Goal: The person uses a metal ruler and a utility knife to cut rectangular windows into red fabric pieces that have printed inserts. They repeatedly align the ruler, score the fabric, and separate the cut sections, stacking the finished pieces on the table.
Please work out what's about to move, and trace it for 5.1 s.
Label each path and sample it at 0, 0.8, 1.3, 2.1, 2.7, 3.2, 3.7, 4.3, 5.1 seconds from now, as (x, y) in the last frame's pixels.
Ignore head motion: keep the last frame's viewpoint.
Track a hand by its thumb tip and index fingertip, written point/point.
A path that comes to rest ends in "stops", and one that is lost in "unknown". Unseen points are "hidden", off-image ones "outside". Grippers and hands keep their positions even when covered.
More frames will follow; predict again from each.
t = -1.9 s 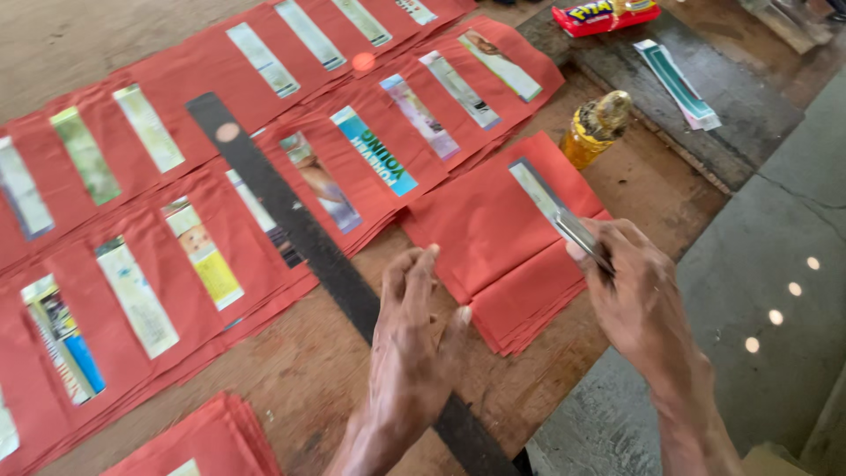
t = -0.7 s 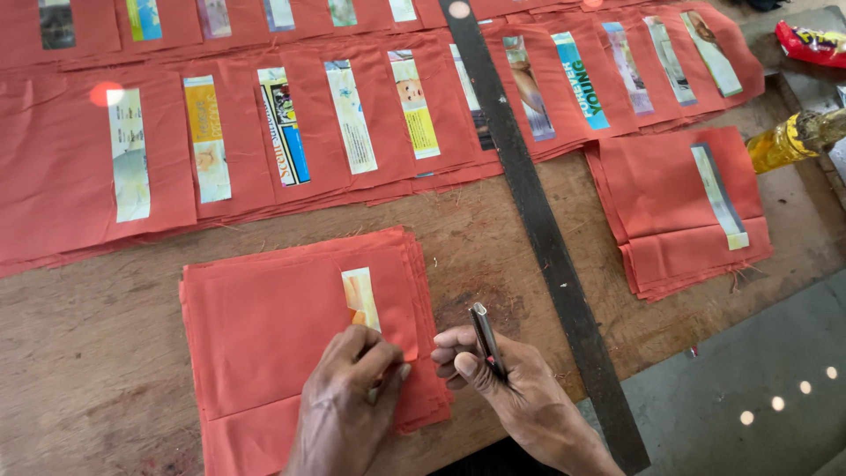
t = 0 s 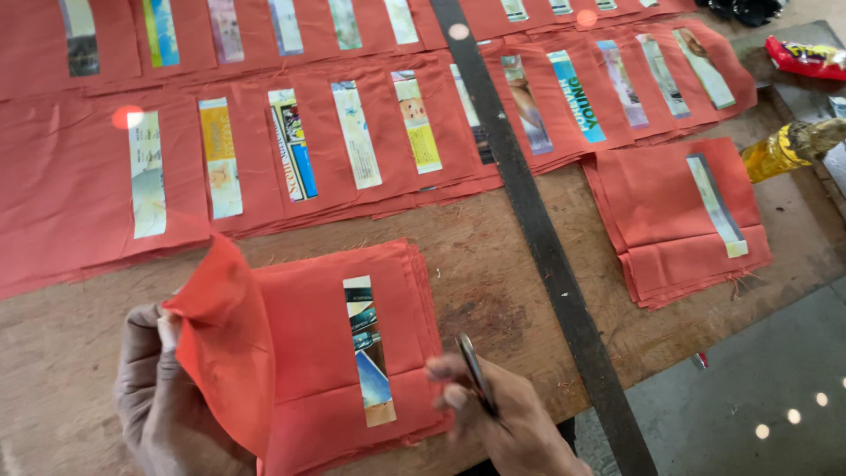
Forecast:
long dark metal ruler: (535, 221) (513, 234) (554, 229) (539, 223) (523, 217) (513, 216) (508, 214) (486, 210) (472, 203)
silver utility knife: (476, 376) (643, 415) (760, 419) (725, 442) (674, 430) (704, 429) (636, 440) (592, 462) (587, 458)
red fabric piece with orange-brown printed strip: (225, 344) (443, 287) (466, 275) (499, 272) (501, 270) (483, 273) (493, 274) stops
left hand: (173, 328)/(185, 323) (436, 306)/(428, 251) (480, 316)/(470, 247) (509, 303)/(495, 243) (507, 303)/(481, 237) (490, 296)/(473, 232) (493, 280)/(480, 219) (485, 278)/(479, 205) (488, 277)/(495, 225)
right hand: (449, 391)/(439, 368) (608, 427)/(603, 411) (705, 443)/(685, 419) (664, 452)/(664, 427) (663, 448)/(615, 411) (648, 454)/(638, 426) (619, 441)/(553, 415) (580, 443)/(534, 425) (553, 445)/(555, 430)

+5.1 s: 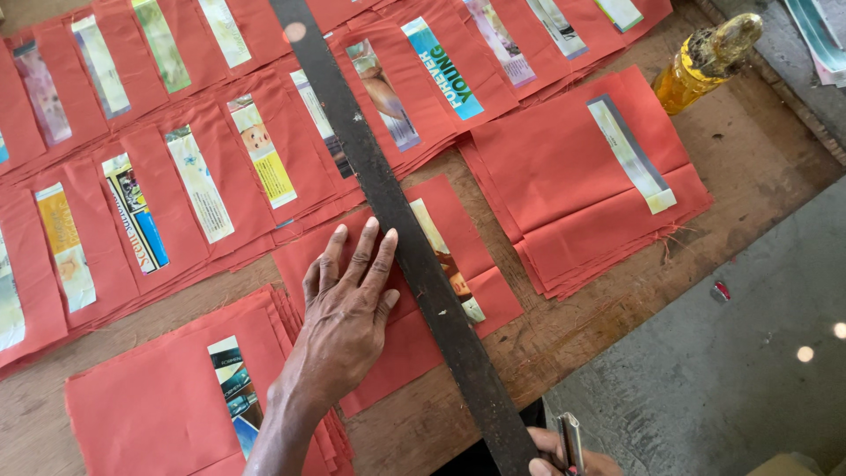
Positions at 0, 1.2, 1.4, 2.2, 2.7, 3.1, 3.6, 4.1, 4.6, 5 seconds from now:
silver utility knife: (571, 444) (566, 444) (565, 444) (576, 439) (694, 363) (514, 221) (502, 216) (493, 219) (490, 219) (495, 236)
left hand: (394, 293)/(390, 235) (393, 294)/(392, 236) (393, 295)/(392, 235) (393, 294)/(393, 239) (437, 307)/(391, 223) (460, 321)/(418, 232) (463, 322)/(425, 235) (463, 324)/(425, 237) (463, 319)/(434, 234) (460, 316)/(436, 242)
right hand: (532, 438)/(537, 419) (527, 437)/(528, 427) (528, 438)/(531, 428) (539, 439)/(540, 417) (610, 343)/(597, 332) (451, 219)/(454, 213) (444, 216)/(447, 212) (435, 218)/(441, 217) (434, 220)/(442, 219) (437, 233)/(448, 232)

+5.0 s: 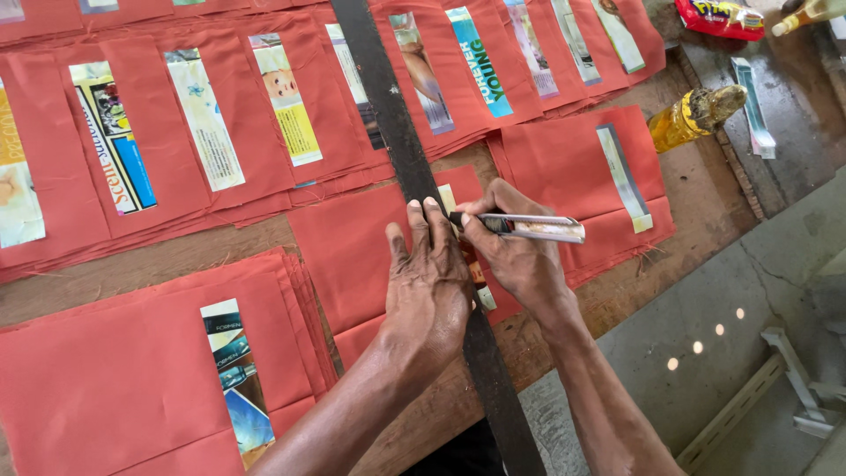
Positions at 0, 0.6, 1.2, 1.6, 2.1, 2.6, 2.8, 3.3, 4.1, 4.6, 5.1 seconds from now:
long dark metal ruler: (414, 175) (414, 176) (413, 178) (416, 182) (422, 209) (420, 209) (410, 206) (440, 175) (431, 176) stops
silver utility knife: (521, 226) (552, 298) (554, 323) (603, 407) (579, 403) (626, 416) (624, 421) (604, 404) (508, 371) (512, 314) (525, 318)
red fabric piece with orange-brown printed strip: (406, 268) (406, 268) (406, 268) (406, 268) (404, 265) (378, 272) (364, 275) (374, 276) (356, 346) (372, 328) (393, 352)
left hand: (462, 299)/(449, 225) (466, 293)/(448, 248) (455, 290)/(436, 216) (424, 281)/(383, 210) (342, 268)/(328, 262) (302, 294)/(272, 261) (300, 293)/(284, 260) (324, 306)/(283, 267) (261, 408)/(221, 339) (253, 329)/(241, 288) (334, 352)/(291, 245)
right hand: (464, 215)/(475, 216) (486, 277)/(492, 279) (489, 298)/(500, 300) (573, 387)/(558, 396) (537, 414)/(519, 401) (568, 425)/(540, 405) (554, 418)/(543, 399) (546, 391)/(540, 372) (474, 362)/(459, 332) (459, 326)/(456, 318) (473, 343)/(458, 320)

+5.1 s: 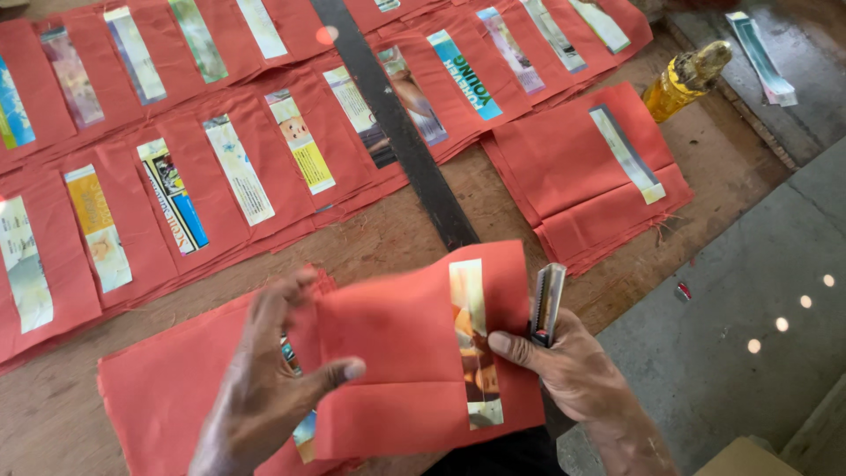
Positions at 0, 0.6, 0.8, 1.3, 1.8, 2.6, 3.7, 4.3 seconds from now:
silver utility knife: (545, 308) (614, 320) (575, 325) (534, 340) (621, 405) (684, 272) (640, 195) (541, 328)
red fabric piece with orange-brown printed strip: (426, 357) (410, 370) (428, 353) (423, 343) (422, 321) (528, 289) (585, 191) (593, 171)
left hand: (365, 358)/(317, 268) (426, 299)/(421, 275) (424, 282)/(424, 291) (431, 269)/(442, 282) (422, 265)/(420, 292) (468, 253)/(458, 223) (540, 174)/(550, 135) (425, 368)/(431, 343)
right hand: (496, 338)/(481, 318) (572, 310)/(549, 296) (522, 315)/(517, 305) (481, 321)/(481, 311) (544, 346)/(536, 350) (627, 281)/(627, 277) (622, 189)/(627, 176) (508, 330)/(485, 322)

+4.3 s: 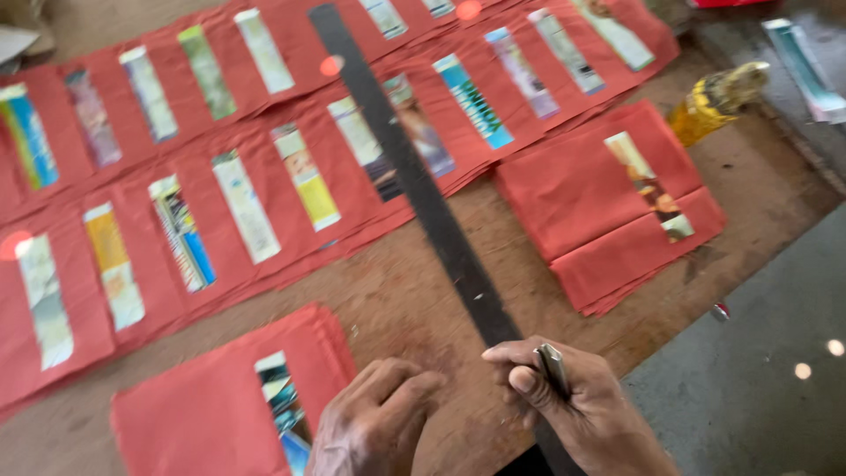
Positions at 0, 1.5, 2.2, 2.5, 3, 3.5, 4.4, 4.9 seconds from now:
long dark metal ruler: (444, 227) (429, 216) (495, 220) (502, 243) (441, 238) (419, 236) (418, 222) (420, 219)
silver utility knife: (553, 372) (661, 428) (763, 385) (766, 405) (633, 460) (582, 463) (595, 472) (597, 470)
red fabric piece with blue-black printed strip: (231, 410) (355, 361) (379, 344) (424, 321) (434, 300) stops
left hand: (430, 410)/(435, 386) (445, 381)/(422, 337) (427, 378)/(410, 312) (468, 354)/(457, 287) (428, 298)/(408, 241) (428, 296)/(416, 244) (430, 308)/(431, 256) (433, 306)/(432, 255)
right hand: (516, 374)/(494, 360) (629, 407)/(623, 394) (721, 411)/(670, 379) (716, 432)/(660, 401) (581, 466)/(574, 431) (543, 454)/(542, 436) (554, 462)/(550, 452) (556, 460)/(548, 445)

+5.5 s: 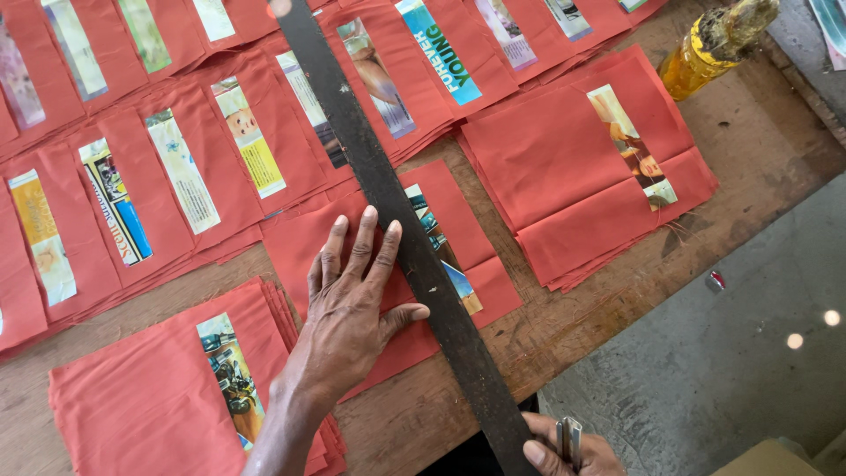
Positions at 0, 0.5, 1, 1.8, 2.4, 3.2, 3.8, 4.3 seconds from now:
silver utility knife: (568, 443) (567, 442) (569, 441) (691, 446) (535, 208) (509, 195) (511, 197) (499, 189)
left hand: (429, 311)/(393, 226) (430, 311)/(393, 227) (430, 312)/(394, 226) (441, 310)/(401, 218) (467, 304)/(422, 202) (471, 303)/(428, 202) (474, 304)/(429, 201) (456, 272)/(438, 211)
right hand: (531, 433)/(521, 422) (529, 430)/(525, 420) (529, 431)/(525, 421) (667, 421)/(618, 390) (479, 201)/(489, 191) (460, 195)/(459, 183) (459, 195)/(460, 184) (446, 190)/(457, 188)

